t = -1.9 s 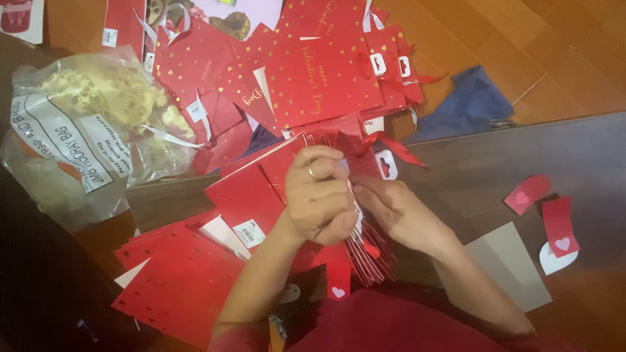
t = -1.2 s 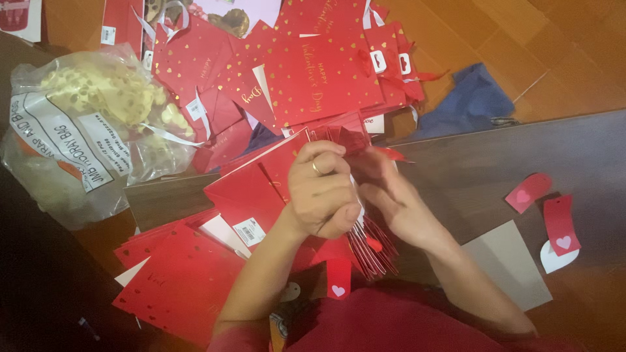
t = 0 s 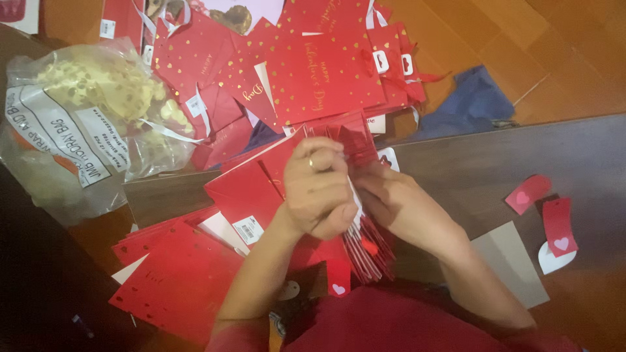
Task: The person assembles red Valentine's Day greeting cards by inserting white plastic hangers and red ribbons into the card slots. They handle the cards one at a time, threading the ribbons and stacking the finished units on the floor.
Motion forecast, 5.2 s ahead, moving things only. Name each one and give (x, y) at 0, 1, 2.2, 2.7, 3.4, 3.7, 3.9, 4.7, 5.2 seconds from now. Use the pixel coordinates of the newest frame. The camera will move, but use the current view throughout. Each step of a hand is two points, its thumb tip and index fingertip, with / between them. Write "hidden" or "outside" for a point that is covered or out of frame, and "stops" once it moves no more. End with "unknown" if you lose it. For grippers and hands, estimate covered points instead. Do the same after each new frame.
left hand: (359, 203)/(347, 201) (366, 195)/(352, 195) (371, 192)/(357, 191) (361, 195)/(363, 169) (360, 186)/(356, 181) (353, 192)/(355, 182) (355, 196)/(352, 195) (361, 210)/(348, 207) (353, 198)/(345, 195)
right hand: (363, 196)/(350, 179) (410, 194)/(393, 178) (401, 187)/(383, 168) (384, 217)/(366, 197) (392, 203)/(384, 164) (387, 219)/(368, 194) (388, 220)/(364, 197) (390, 194)/(370, 178) (413, 181)/(400, 174)

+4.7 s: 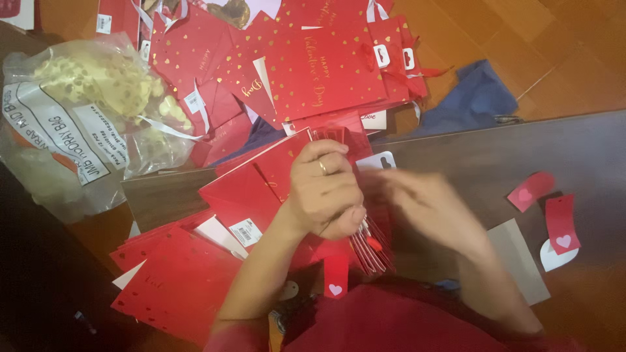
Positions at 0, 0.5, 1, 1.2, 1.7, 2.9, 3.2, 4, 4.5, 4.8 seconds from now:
stack of red gift bags with barcode label: (287, 198) (289, 192) (291, 193) (295, 193) (296, 190) (288, 190) (290, 191) (294, 197) (295, 188) (334, 141)
left hand: (365, 205)/(352, 202) (357, 193)/(349, 190) (364, 200)/(354, 194) (387, 196)/(385, 167) (370, 146)/(382, 115) (343, 176)/(340, 179) (358, 162)/(361, 159) (343, 143)/(352, 129) (360, 167)/(368, 147) (367, 175)/(375, 156)
right hand: (393, 190)/(373, 173) (416, 177)/(403, 170) (368, 193)/(362, 186) (394, 166)/(383, 150) (417, 145)/(387, 139) (384, 222)/(380, 212) (389, 215)/(389, 212) (351, 206)/(359, 168) (362, 183)/(368, 150) (416, 149)/(427, 114)

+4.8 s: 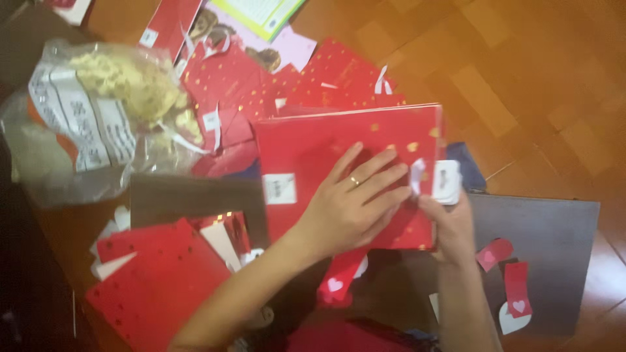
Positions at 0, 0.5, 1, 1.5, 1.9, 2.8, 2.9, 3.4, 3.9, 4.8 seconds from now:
stack of red gift bags with barcode label: (350, 179) (432, 131) (479, 95) (495, 115) stops
loose pile of red Valentine's gift bags with gold lettering: (335, 98) (335, 98) (335, 98) (335, 98) (335, 98) (343, 137) (341, 136) (352, 123) (395, 278) (360, 247)
left hand: (390, 207)/(402, 191) (458, 198)/(485, 152) (495, 184)/(526, 142) (461, 174)/(477, 142) (370, 165)/(379, 128) (374, 153)/(385, 122) (375, 154)/(386, 124) (430, 152)/(433, 132) outside/(489, 328) (433, 211)/(434, 193)
right hand: (421, 198)/(431, 171) (493, 166)/(499, 152) (563, 137)/(581, 135) (479, 150)/(488, 127) (384, 171)/(384, 125) (327, 177)/(315, 157) (327, 172)/(321, 147) (362, 147)/(343, 116) (336, 286)/(320, 252) (432, 257)/(438, 228)

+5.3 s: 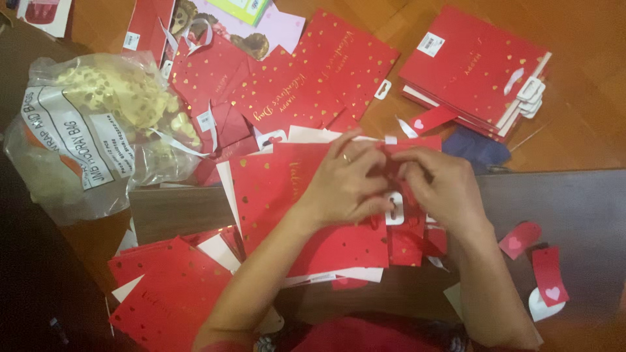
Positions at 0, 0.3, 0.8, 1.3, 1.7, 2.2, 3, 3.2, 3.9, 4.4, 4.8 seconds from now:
loose pile of red Valentine's gift bags with gold lettering: (318, 207) (319, 205) (315, 199) (311, 196) (313, 199) (311, 199) (311, 193) (313, 194) (309, 200) (300, 202) (308, 200)
left hand: (392, 207)/(384, 188) (347, 186)/(355, 174) (325, 167)/(338, 170) (318, 180)/(327, 175) (343, 211)/(339, 196) (375, 178)/(363, 178) (350, 178)/(346, 176) (345, 177)/(345, 177) (334, 182)/(341, 176) (334, 183)/(341, 176) (349, 196)/(345, 182)
right hand: (412, 167)/(401, 155) (407, 183)/(390, 171) (357, 193)/(354, 182) (368, 220)/(347, 207) (364, 232)/(344, 215) (388, 220)/(377, 221) (406, 191)/(396, 185) (395, 226)/(403, 216) (397, 207)/(378, 181) (381, 201)/(375, 157) (355, 209)/(346, 166)

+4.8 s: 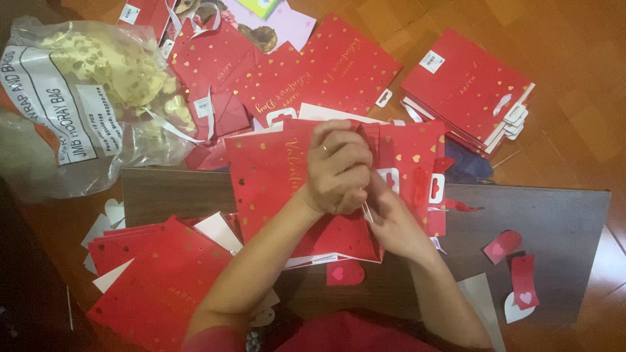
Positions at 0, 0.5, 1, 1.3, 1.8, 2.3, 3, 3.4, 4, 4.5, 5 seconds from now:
left hand: (370, 191)/(359, 178) (409, 181)/(408, 158) (411, 182)/(407, 167) (406, 185)/(395, 175) (392, 178)/(374, 177) (372, 171)/(366, 175) (414, 183)/(421, 153) (418, 185)/(418, 167) (415, 201)/(408, 173) (411, 197)/(401, 177) (414, 226)/(426, 185)
right hand: (360, 206)/(354, 162) (438, 177)/(431, 165) (433, 193)/(430, 170) (426, 202)/(436, 173) (399, 211)/(405, 203) (373, 208)/(369, 198) (439, 191)/(449, 166) (429, 196)/(437, 170) (445, 199)/(433, 162) (496, 196)/(476, 164) (436, 235)/(416, 182)

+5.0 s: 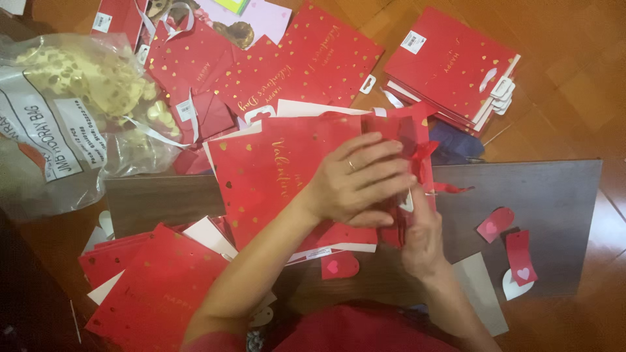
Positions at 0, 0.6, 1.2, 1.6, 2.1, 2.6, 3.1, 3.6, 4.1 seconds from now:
left hand: (398, 220)/(408, 177) (375, 208)/(362, 181) (390, 207)/(365, 178) (383, 199)/(365, 176) (370, 198)/(352, 181) (355, 208)/(345, 187) (373, 224)/(358, 206) (362, 204)/(350, 190) (363, 203)/(349, 188)
right hand: (421, 227)/(401, 173) (410, 185)/(409, 165) (406, 195)/(408, 169) (383, 212)/(386, 196) (394, 203)/(389, 165) (371, 209)/(363, 195) (355, 216)/(348, 201) (411, 214)/(408, 187) (398, 194)/(398, 179)

